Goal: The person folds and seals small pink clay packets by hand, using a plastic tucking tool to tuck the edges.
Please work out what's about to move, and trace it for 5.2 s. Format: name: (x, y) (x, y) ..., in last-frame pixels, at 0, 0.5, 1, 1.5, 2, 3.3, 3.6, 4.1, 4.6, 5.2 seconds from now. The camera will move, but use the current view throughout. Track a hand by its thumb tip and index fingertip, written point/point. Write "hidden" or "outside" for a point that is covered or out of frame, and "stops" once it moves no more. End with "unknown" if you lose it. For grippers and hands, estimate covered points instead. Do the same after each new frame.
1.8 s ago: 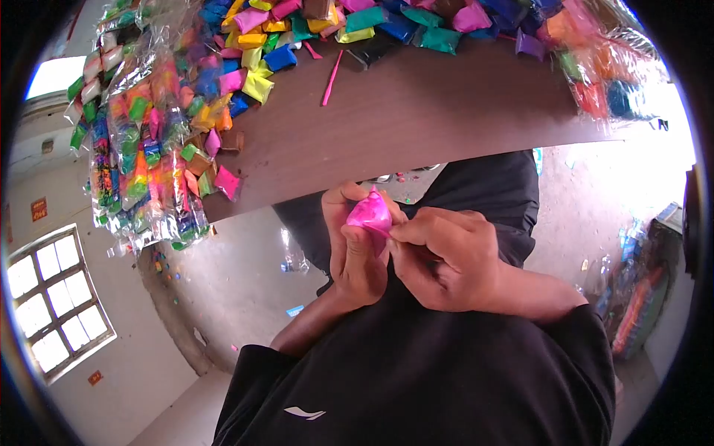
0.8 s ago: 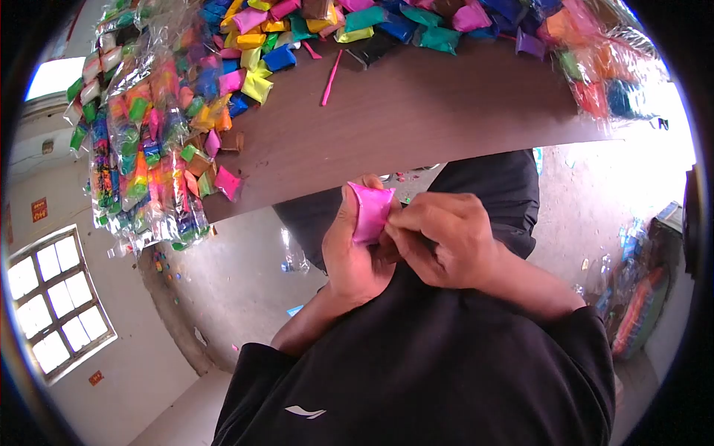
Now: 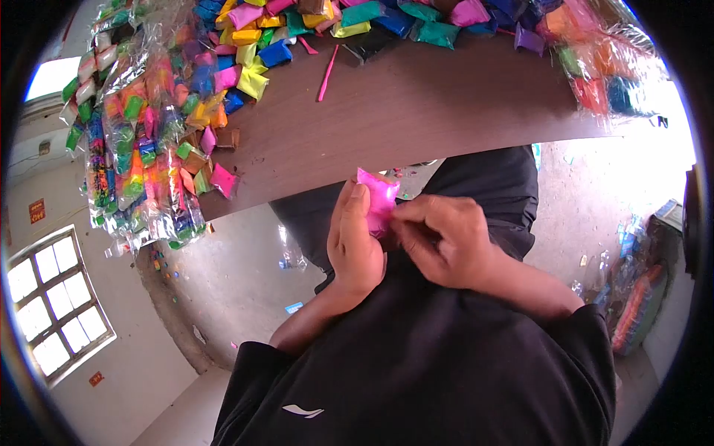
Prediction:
pink clay packet: (378, 201) (380, 205) (382, 207) (382, 206) (386, 215) (382, 195) (381, 193) (376, 189) (386, 199) (378, 206)
pink plastic tucking tool: (393, 217) (388, 216) (391, 216) (395, 215) (398, 215) hidden (398, 164) (409, 164) (448, 174) (419, 182)
left hand: (353, 190)/(378, 176) (355, 199)/(376, 180) (357, 195)/(382, 183) (354, 197)/(381, 189) (361, 199)/(389, 197) (356, 174)/(389, 183) (357, 174)/(388, 193) (374, 176)/(375, 174) (395, 200)/(382, 174) (399, 195)/(398, 188)
right hand: (401, 223)/(402, 209) (403, 226)/(404, 220) (407, 231)/(408, 222) (409, 218)/(412, 214) (415, 222)/(417, 219) (410, 201)/(414, 195) (416, 179)/(422, 175) (418, 179)/(423, 165) (414, 184)/(415, 191) (434, 182)/(435, 193)

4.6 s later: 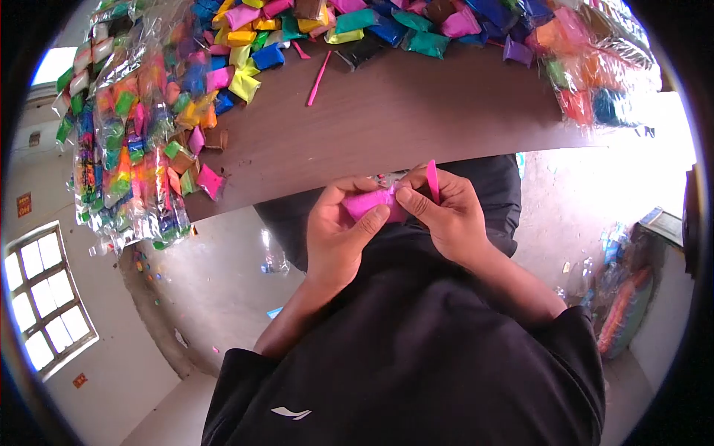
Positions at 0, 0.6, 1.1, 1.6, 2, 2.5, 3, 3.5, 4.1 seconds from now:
pink clay packet: (371, 205) (364, 212) (365, 211) (364, 215) (367, 216) (368, 217) (374, 222) (376, 222) (381, 215)
pink plastic tucking tool: (433, 182) (404, 189) (408, 202) (404, 209) (409, 206) (406, 211) (405, 212) (407, 212) (403, 200)
left hand: (380, 206)/(369, 181) (384, 201)/(384, 195) (383, 201)/(382, 196) (386, 205)/(386, 201) (385, 208)/(386, 203) (389, 211)/(388, 204) (398, 215)/(398, 208) (398, 213)/(400, 203) (398, 209)/(399, 194)
right hand: (400, 191)/(400, 198) (419, 190)/(420, 200) (421, 208)/(432, 218) (418, 214)/(430, 225) (421, 213)/(434, 227) (419, 213)/(429, 228) (416, 212)/(419, 240) (419, 207)/(425, 241) (411, 201)/(403, 232)

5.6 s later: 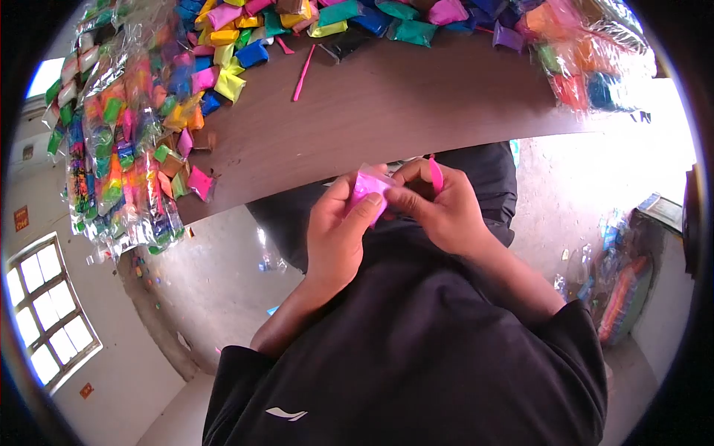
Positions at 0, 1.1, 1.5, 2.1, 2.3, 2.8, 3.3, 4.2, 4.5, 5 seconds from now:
pink clay packet: (370, 192) (372, 208) (373, 219) (357, 195) (352, 169) (353, 162) (334, 147) (261, 139) (261, 139) (264, 133)
pink plastic tucking tool: (435, 174) (434, 168) (448, 170) (427, 159) (436, 141) (429, 137) (409, 161) (355, 122) (355, 128) (354, 131)
left hand: (373, 191)/(378, 169) (382, 204)/(373, 177) (366, 198)/(373, 182) (331, 178)/(329, 164) (346, 203)/(337, 172) (349, 186)/(340, 165) (342, 172)/(333, 167) (265, 156)/(258, 156) (267, 144)/(241, 133) (276, 126)/(251, 122)
right hand: (392, 194)/(393, 191) (399, 173)/(391, 166) (395, 203)/(390, 194) (379, 165)/(378, 164) (389, 147)/(387, 143) (384, 143)/(380, 141) (361, 170)/(364, 150) (337, 136)/(341, 129) (340, 133)/(341, 126) (346, 134)/(342, 127)

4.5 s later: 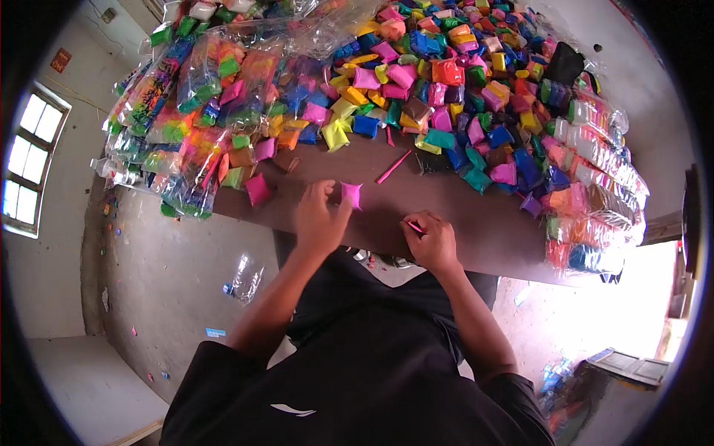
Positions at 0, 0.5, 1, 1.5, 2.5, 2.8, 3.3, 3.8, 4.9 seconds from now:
pink clay packet: (316, 114) (316, 114) (316, 114) (316, 114) (316, 114) (316, 111) (422, 206) (421, 248) (398, 304)
pink plastic tucking tool: (416, 227) (413, 229) (414, 228) (414, 228) (460, 210) (456, 220) (461, 214) (458, 242) (423, 298)
left hand: (350, 202)/(336, 181) (362, 193)/(349, 179) (354, 193)/(342, 176) (371, 209)/(355, 176) (317, 118)/(307, 106) (311, 108)/(301, 107) (410, 204)/(410, 198) (424, 249)/(419, 234) (409, 279)/(400, 298)
right hand: (406, 225)/(407, 221) (408, 229)/(407, 222) (408, 228)/(408, 222) (408, 228)/(408, 222) (462, 219)/(465, 224) (459, 222)/(461, 231) (452, 214)/(450, 210) (438, 256)/(437, 250) (410, 301)/(412, 291)

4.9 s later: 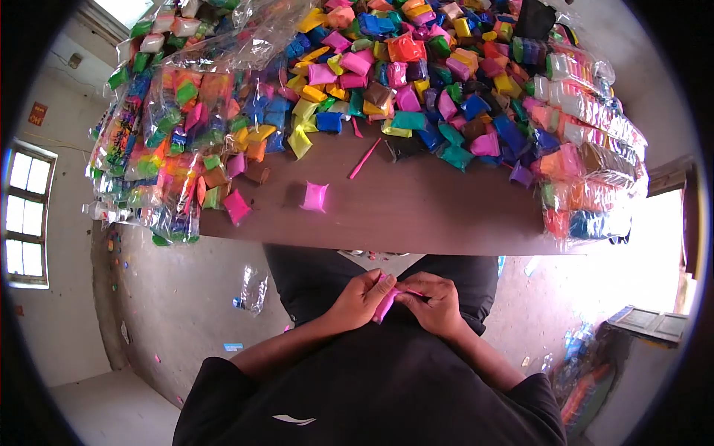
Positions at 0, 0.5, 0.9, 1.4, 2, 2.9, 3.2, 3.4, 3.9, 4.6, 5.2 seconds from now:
pink clay packet: (385, 302) (395, 290) (394, 290) (413, 294) (416, 299) (410, 274) (406, 258) (403, 250) (402, 254) (398, 258) (399, 239)
pink plastic tucking tool: (411, 293) (417, 279) (413, 284) (441, 271) (442, 285) (440, 265) (433, 263) (427, 284) (440, 275) (430, 277) (421, 227)
left hand: (391, 276)/(386, 296) (389, 263)/(391, 283) (393, 266)/(392, 280) (389, 278)/(402, 260) (394, 284)/(396, 273) (393, 284)/(388, 255) (391, 278)/(386, 259) (387, 271)/(383, 256) (390, 276)/(385, 265) (386, 275)/(383, 268) (387, 235)/(389, 235)
right hand: (397, 298)/(398, 288) (405, 278)/(407, 271) (413, 284)/(405, 273) (420, 275)/(418, 272) (423, 282)/(416, 275) (427, 262)/(423, 256) (421, 261)/(426, 245) (410, 276)/(419, 257) (408, 273)/(414, 263) (410, 273)/(415, 269) (404, 238)/(407, 234)

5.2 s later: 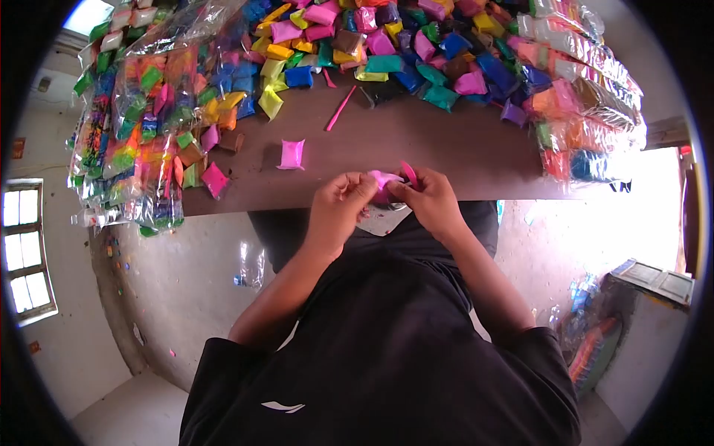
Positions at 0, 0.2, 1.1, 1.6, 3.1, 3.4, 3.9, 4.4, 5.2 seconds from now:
pink clay packet: (383, 185) (379, 177) (373, 178) (375, 175) (363, 176) stops
pink plastic tucking tool: (408, 173) (405, 162) (390, 160) (395, 162) (379, 175) (376, 180) (376, 176) (375, 174) hidden
left hand: (370, 184)/(373, 184) (377, 183)/(371, 171) (376, 188)/(370, 168) (371, 190)/(372, 175) (369, 207)/(364, 194) (356, 189)/(347, 174) (358, 189)/(353, 181) (360, 195)/(357, 180) (358, 188)/(356, 161)
right hand: (391, 187)/(395, 182) (391, 173)/(396, 180) (390, 165)/(399, 167) (390, 167)/(395, 167) (378, 180)/(373, 166) (380, 186)/(368, 164) (382, 185)/(370, 166) (381, 186)/(370, 166) (375, 185)/(367, 163)

